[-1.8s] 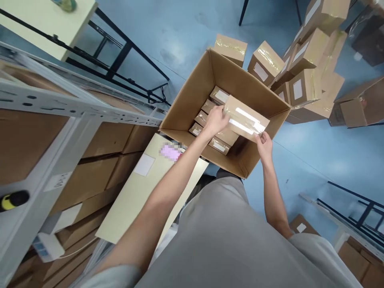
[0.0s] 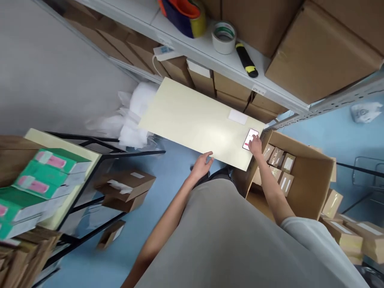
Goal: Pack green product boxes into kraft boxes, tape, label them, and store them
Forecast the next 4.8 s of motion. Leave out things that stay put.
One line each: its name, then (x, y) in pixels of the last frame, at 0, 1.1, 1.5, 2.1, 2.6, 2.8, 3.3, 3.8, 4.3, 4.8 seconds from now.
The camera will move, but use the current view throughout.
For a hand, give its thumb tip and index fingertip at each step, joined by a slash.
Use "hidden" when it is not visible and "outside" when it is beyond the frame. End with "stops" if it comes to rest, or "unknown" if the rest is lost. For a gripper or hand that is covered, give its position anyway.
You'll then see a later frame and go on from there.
green product box: (13, 210) (13, 210) (17, 208) (14, 204) (61, 157) (112, 142) (168, 129) (181, 115) (185, 110) (186, 108)
left hand: (213, 158)/(214, 154) (0, 226)/outside outside outside (33, 192)/(25, 185) (75, 166)/(62, 157) (129, 137)/(121, 117) (163, 118)/(165, 108) (167, 121)/(165, 113) (156, 117)/(162, 114)
right hand: (250, 140)/(252, 136) outside/(11, 179) outside outside (31, 159)/(22, 144) (103, 151)/(100, 126) (162, 142)/(175, 132) (168, 119)/(174, 125) (172, 114)/(188, 114) (170, 105)/(190, 100)

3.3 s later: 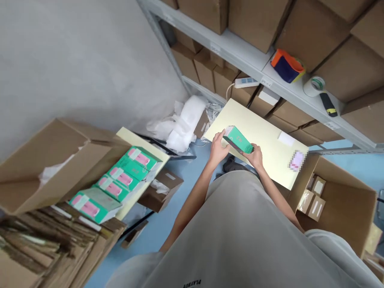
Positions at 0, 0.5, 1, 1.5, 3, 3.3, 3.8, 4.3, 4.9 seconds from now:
green product box: (238, 141) (249, 130) (251, 127) (257, 127) (253, 127) (256, 130) (251, 127) (252, 131) (249, 133)
left hand: (229, 147)/(228, 131) (251, 135)/(245, 125) (253, 137)/(246, 130) (254, 134)/(248, 131) (252, 141)/(244, 130) (250, 135)/(247, 135) (248, 140)/(243, 129) (247, 138)/(243, 136) (246, 140)/(240, 133)
right hand: (240, 152)/(248, 145) (255, 136)/(252, 140) (257, 132)/(258, 131) (264, 127)/(267, 122) (257, 125)/(271, 121) (263, 128)/(270, 121) (258, 123)/(272, 120) (260, 126)/(269, 120) (262, 125)/(267, 121)

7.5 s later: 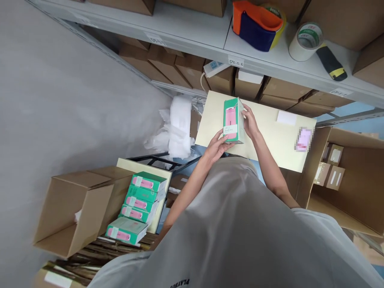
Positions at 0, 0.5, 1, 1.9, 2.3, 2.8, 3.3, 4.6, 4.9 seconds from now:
green product box: (233, 121) (222, 118) (213, 124) (210, 125) (207, 123) (195, 135) (196, 137) (216, 110) (216, 110)
left hand: (227, 135)/(226, 129) (219, 139)/(211, 123) (200, 140)/(203, 132) (198, 141)/(196, 133) (198, 137)/(193, 131) (197, 118)/(204, 123) unknown
right hand: (242, 109)/(239, 105) (217, 107)/(230, 94) (212, 105)/(219, 99) (205, 110)/(216, 104) (207, 111)/(220, 105) (186, 155)/(182, 152) (194, 148)/(195, 138) (180, 124)/(180, 121) (141, 176)/(142, 174)

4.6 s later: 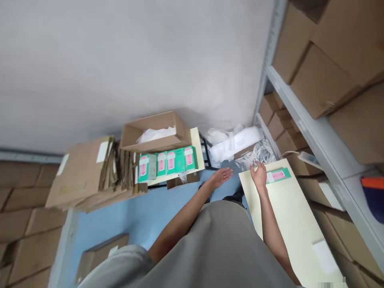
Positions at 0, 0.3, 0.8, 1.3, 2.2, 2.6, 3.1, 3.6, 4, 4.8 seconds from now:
foldable kraft box with tape remnants: (81, 170) (81, 170) (81, 170) (82, 175) (77, 174) (79, 173) (64, 169) (119, 106) (257, 172) (294, 238)
left hand: (228, 170)/(230, 168) (196, 163)/(195, 160) (87, 197)/(86, 200) (76, 196)/(82, 200) (72, 197)/(80, 201) (77, 201)/(82, 204) (43, 201)/(42, 203) (93, 169)/(104, 163) (211, 183)/(212, 175) (285, 214)/(292, 212)
right hand: (252, 165)/(253, 162) (202, 166)/(203, 163) (108, 185)/(110, 185) (78, 193)/(92, 191) (73, 195)/(91, 190) (73, 194)/(84, 193) (56, 200)/(73, 198) (143, 180)/(163, 174) (290, 245)/(308, 238) (301, 282)/(302, 274)

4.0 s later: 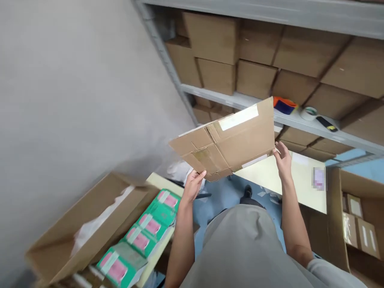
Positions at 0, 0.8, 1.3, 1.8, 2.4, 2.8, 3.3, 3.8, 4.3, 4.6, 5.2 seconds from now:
foldable kraft box with tape remnants: (228, 140) (281, 161) (279, 160) (280, 160) (274, 162) (276, 165) (272, 167) stops
left hand: (207, 171)/(203, 169) (265, 151)/(266, 147) (268, 149)/(264, 146) (268, 152)/(269, 148) (269, 155)/(269, 154) (270, 148)/(266, 145) (266, 156)/(261, 152) (267, 157)/(261, 154) (267, 156)/(263, 157) (267, 155)/(262, 152) (266, 156)/(263, 151)
right hand: (272, 150)/(276, 142) (300, 172)/(298, 170) (306, 166)/(301, 169) (303, 159)/(301, 164) (289, 161)/(287, 162) (296, 161)/(297, 163) (291, 165)/(292, 165) (291, 166)/(290, 166) stops

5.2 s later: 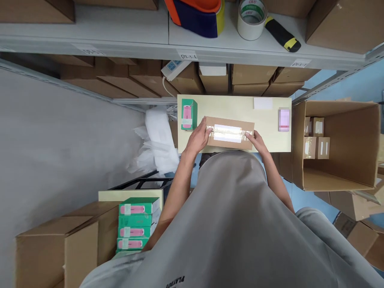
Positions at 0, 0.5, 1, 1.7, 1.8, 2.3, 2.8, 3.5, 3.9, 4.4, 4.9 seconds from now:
foldable kraft box with tape remnants: (229, 134) (227, 136) (224, 135) (223, 134) (223, 134) (224, 134) (224, 134) (224, 134) (223, 135) (226, 132) (231, 125)
left hand: (212, 128)/(209, 119) (206, 130)/(206, 122) (207, 130)/(203, 123) (206, 130)/(201, 122) (205, 130)/(202, 122) (206, 130)/(202, 121) (205, 129)/(201, 121) (205, 129)/(202, 121) (204, 129)/(204, 122) (208, 125)/(211, 116) (215, 122)/(216, 113)
right hand: (245, 132)/(246, 130) (242, 133)/(243, 129) (237, 132)/(239, 133) (236, 132)/(239, 132) (236, 132)/(239, 132) (236, 132)/(238, 132) (236, 131)/(239, 132) (237, 132)/(238, 132) (238, 131)/(240, 133) (247, 137)/(247, 140) (252, 124)/(252, 130)

